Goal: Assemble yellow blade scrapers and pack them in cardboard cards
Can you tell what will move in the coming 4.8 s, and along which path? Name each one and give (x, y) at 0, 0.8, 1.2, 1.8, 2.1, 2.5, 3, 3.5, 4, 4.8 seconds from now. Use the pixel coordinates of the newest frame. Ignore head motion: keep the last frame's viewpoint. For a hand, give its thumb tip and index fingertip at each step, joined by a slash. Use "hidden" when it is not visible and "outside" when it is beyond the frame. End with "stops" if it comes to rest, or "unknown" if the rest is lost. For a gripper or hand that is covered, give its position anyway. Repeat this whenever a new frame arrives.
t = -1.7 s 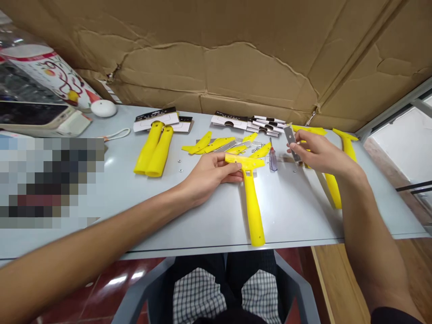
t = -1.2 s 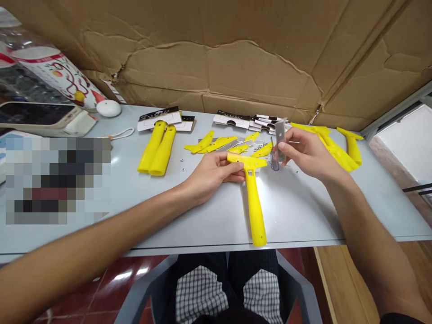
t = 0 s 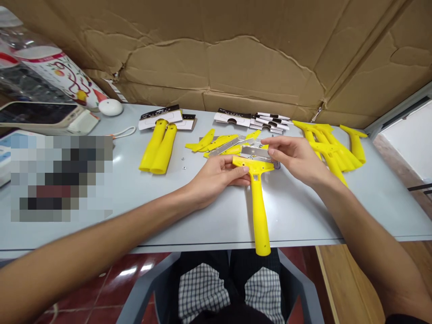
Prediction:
yellow scraper handle: (258, 204) (259, 204) (256, 203) (252, 200) (254, 198) (252, 198) (256, 194) (256, 195) (254, 192) (258, 190)
silver metal blade: (256, 152) (246, 159) (246, 158) (246, 156) (246, 156) (246, 155) (250, 152) (250, 153) (251, 149) (253, 147)
left hand: (255, 169)/(256, 168) (253, 166)/(255, 162) (248, 161)/(253, 163) (239, 153)/(246, 157) (239, 154)/(246, 158) (238, 153)/(245, 156) (236, 152)/(238, 156) (237, 152)/(239, 156) (234, 145)/(236, 147) (208, 145)/(209, 146)
right hand: (265, 151)/(258, 145) (254, 158)/(256, 156) (255, 158)/(256, 156) (260, 156)/(261, 149) (259, 152)/(263, 152) (260, 156)/(259, 149) (262, 153)/(264, 148) (259, 158)/(261, 149) (262, 156)/(267, 145) (264, 154)/(268, 145)

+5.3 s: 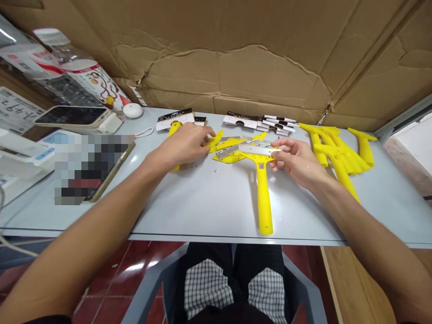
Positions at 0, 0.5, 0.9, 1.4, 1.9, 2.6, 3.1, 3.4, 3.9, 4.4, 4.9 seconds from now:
yellow cover plate: (229, 143) (229, 143) (230, 142) (230, 141) (228, 140) (249, 137) (254, 145) (258, 155) (257, 148) (256, 151) (258, 152)
left hand: (208, 150)/(217, 142) (215, 142)/(223, 138) (230, 155)/(238, 158) (221, 147)/(228, 149) (217, 146)/(225, 147) (238, 140)/(233, 139) (243, 149)/(241, 144) (244, 154)/(240, 144) (247, 146)/(237, 144) (247, 143)/(237, 145) (248, 146)/(239, 148)

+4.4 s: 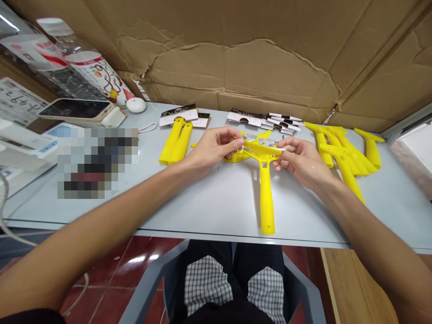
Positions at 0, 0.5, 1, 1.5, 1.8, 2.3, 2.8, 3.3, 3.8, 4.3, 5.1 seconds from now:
yellow cover plate: (262, 149) (264, 150) (264, 149) (264, 151) (263, 150) (262, 151) (262, 152) (260, 150) (280, 134) (290, 175) (289, 175)
left hand: (252, 141)/(241, 143) (253, 145)/(243, 146) (251, 146)/(244, 148) (250, 148)/(246, 149) (249, 149)/(244, 150) (249, 149)/(244, 150) (249, 148)/(245, 149) (245, 140)/(244, 145) (243, 145)/(239, 142) (245, 147)/(236, 141) (245, 151)/(248, 155)
right hand: (273, 156)/(278, 147) (272, 156)/(278, 147) (271, 156)/(280, 149) (270, 156)/(275, 148) (272, 153)/(273, 147) (275, 140)/(275, 148) (276, 144)/(277, 149) (275, 146)/(276, 149) (291, 129)/(297, 130) (274, 146)/(276, 157) (273, 150)/(278, 159)

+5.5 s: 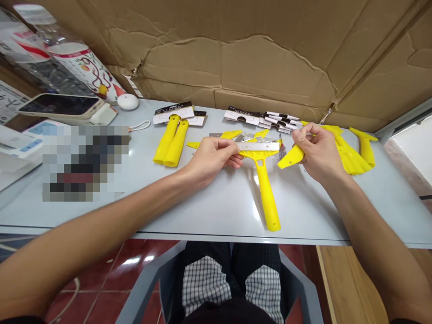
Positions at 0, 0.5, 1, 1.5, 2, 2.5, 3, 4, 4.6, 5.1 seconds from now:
yellow scraper handle: (266, 187) (269, 189) (273, 188) (270, 195) (267, 197) (267, 199) (270, 197) (266, 201) (262, 204) (258, 202)
silver metal blade: (259, 146) hidden hidden hidden hidden (266, 153) (265, 152) hidden (259, 157) (263, 155)
yellow cover plate: (292, 157) (270, 148) (259, 148) (262, 154) (264, 156) (264, 159) (264, 158) (262, 160) stops
left hand: (238, 149)/(244, 153) (243, 149)/(245, 156) (246, 150)/(247, 156) (247, 153)/(249, 159) (247, 153)/(249, 161) (249, 153)/(251, 160) (250, 153)/(251, 160) (251, 152)/(254, 160) (251, 154)/(252, 162) (252, 150)/(253, 155)
right hand: (290, 129)/(300, 140) (278, 143)/(283, 137) (272, 144)/(276, 149) (272, 148)/(277, 156) (274, 149)/(278, 158) (271, 159)/(284, 157) (270, 159)/(280, 151) (270, 163)/(267, 159) (267, 162)/(265, 161) (268, 168)/(267, 162)

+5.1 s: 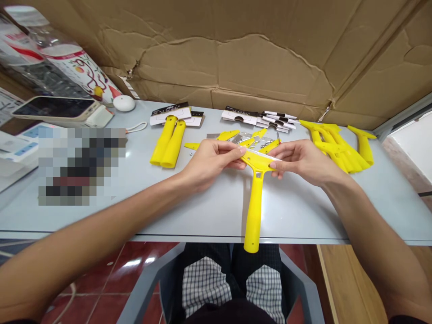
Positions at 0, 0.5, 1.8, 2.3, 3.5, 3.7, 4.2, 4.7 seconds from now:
yellow scraper handle: (256, 202) (261, 199) (262, 199) (262, 199) (258, 189) (260, 190) (258, 181) (255, 178)
silver metal blade: (261, 155) (260, 151) (260, 153) (260, 154) (255, 149) (256, 148) (252, 140) (250, 137)
yellow cover plate: (259, 162) (259, 159) (259, 160) (259, 161) (255, 154) (256, 155) (252, 146) (250, 144)
small clear-handled screwdriver: hidden hidden hidden hidden (283, 156) (282, 158) (282, 158) (300, 147)
left hand: (250, 149)/(251, 155) (249, 150)/(248, 156) (249, 154)/(247, 162) (247, 156)/(248, 162) (240, 151)/(242, 156) (241, 151)/(242, 157) (236, 143)/(238, 148) (235, 142)/(237, 147)
right hand: (266, 167)/(264, 161) (267, 163)/(267, 154) (267, 163)/(266, 155) (267, 164)/(267, 157) (284, 141)/(279, 141) (277, 143)/(275, 145) (286, 141)/(277, 142) (263, 156)/(261, 157)

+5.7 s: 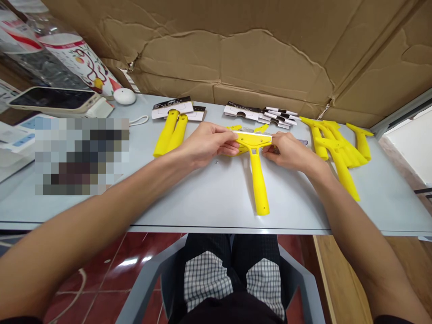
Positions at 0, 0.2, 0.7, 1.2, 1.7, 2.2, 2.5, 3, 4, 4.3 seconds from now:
yellow scraper handle: (258, 173) (261, 177) (263, 177) (260, 178) (261, 181) (262, 182) (259, 181) (259, 182) stops
silver metal blade: (254, 133) (257, 136) (258, 137) (257, 137) (260, 138) (260, 140) stops
yellow cover plate: (254, 140) (257, 142) (258, 143) (257, 144) (258, 145) (258, 147) stops
left hand: (238, 137)/(240, 141) (241, 140)/(243, 145) (241, 141)/(245, 146) (241, 141)/(244, 145) (244, 142)/(245, 146) (244, 144)/(245, 148) (242, 143)/(244, 148) (243, 143)/(243, 146) (243, 145)/(244, 149) (244, 147)/(245, 151)
right hand: (268, 152)/(267, 156) (269, 153)/(272, 155) (274, 149)/(273, 151) (275, 139)/(264, 137) (264, 147)/(264, 143) (263, 150)/(264, 145) (275, 141)/(274, 144) (276, 153)/(280, 156) (280, 158)/(278, 159) (281, 146)/(278, 149)

